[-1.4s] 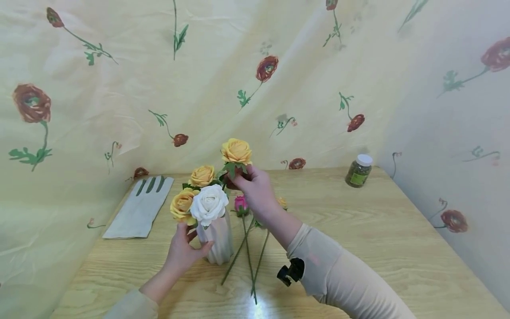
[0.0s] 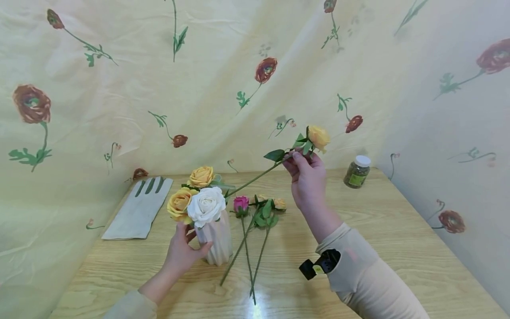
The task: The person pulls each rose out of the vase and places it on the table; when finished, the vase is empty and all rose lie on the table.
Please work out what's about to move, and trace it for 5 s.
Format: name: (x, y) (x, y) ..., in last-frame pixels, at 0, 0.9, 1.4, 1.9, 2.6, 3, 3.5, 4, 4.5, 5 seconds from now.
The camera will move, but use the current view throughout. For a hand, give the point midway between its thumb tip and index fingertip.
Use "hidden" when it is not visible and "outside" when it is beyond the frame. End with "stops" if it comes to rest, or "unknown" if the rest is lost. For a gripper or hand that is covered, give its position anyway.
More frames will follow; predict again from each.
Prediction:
yellow rose: (316, 138) (322, 160) (308, 182) (298, 193) (293, 202) stops
right hand: (303, 150) (316, 173) (307, 196) (300, 208) (296, 216) (297, 217) (281, 203) (242, 206) (226, 205) unknown

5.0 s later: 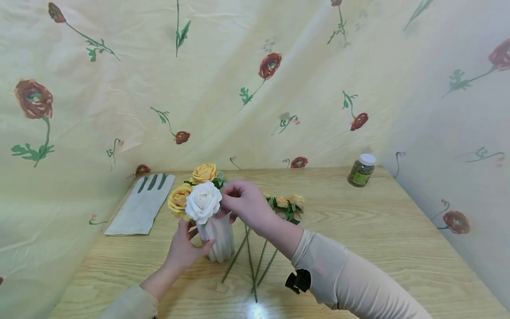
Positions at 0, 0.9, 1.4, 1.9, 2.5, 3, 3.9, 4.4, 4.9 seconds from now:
white rose: (206, 203) (198, 202) (222, 187) (257, 169) (282, 157) (307, 156) (345, 156) (340, 166) (325, 182)

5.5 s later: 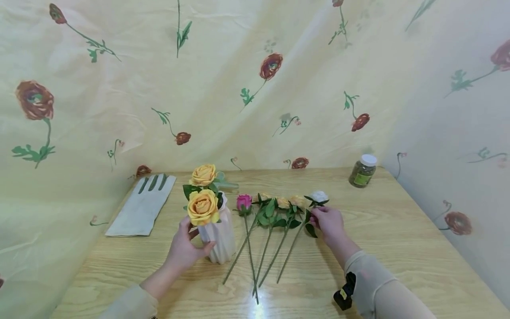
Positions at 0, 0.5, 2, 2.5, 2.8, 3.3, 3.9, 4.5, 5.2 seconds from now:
yellow rose: (203, 207) (203, 207) (203, 207) (203, 207) (203, 207) (197, 207) (188, 203) stops
right hand: (321, 210) (319, 216) (294, 202) (257, 197) (239, 201) (222, 208) (220, 197) (213, 202) (210, 211)

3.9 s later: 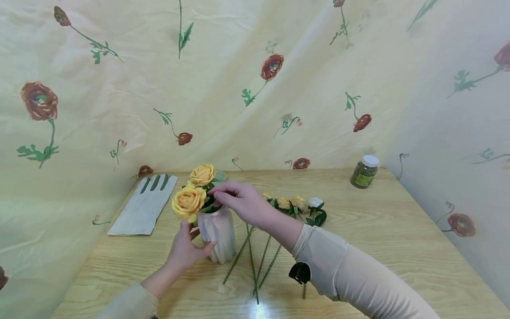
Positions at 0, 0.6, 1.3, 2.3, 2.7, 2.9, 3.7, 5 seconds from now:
yellow rose: (189, 203) (188, 200) (189, 200) (216, 169) (237, 151) (259, 139) (318, 134) (340, 154)
right hand: (220, 197) (214, 202) (211, 211) (226, 181) (243, 167) (257, 156) (308, 144) (342, 167)

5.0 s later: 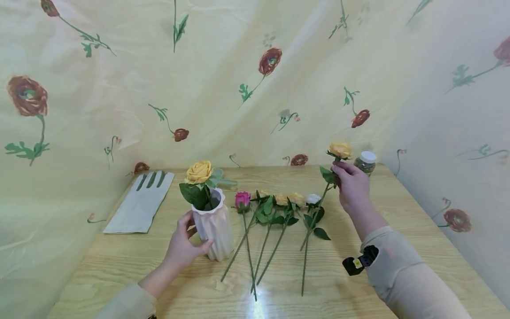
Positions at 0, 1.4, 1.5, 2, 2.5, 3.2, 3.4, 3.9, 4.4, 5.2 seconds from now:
yellow rose: (339, 151) (327, 196) (326, 196) (326, 199) stops
right hand: (340, 164) (338, 204) (337, 205) (337, 201) (322, 189) (279, 177) (264, 178) (230, 186) (219, 189) (215, 191)

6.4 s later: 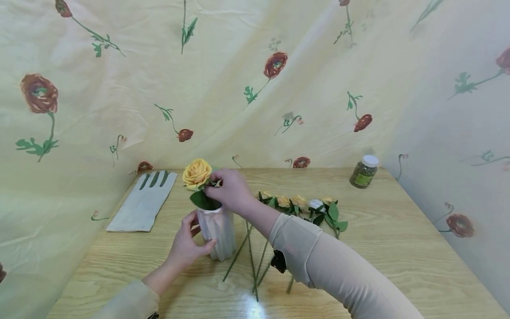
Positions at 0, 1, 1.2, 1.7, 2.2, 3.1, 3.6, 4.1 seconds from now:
yellow rose: (197, 174) (233, 139) (242, 135) (271, 128) (301, 132) (346, 149) (365, 161) (362, 171)
right hand: (216, 190) (239, 160) (245, 155) (267, 147) (294, 145) (342, 159) (362, 173) (369, 184)

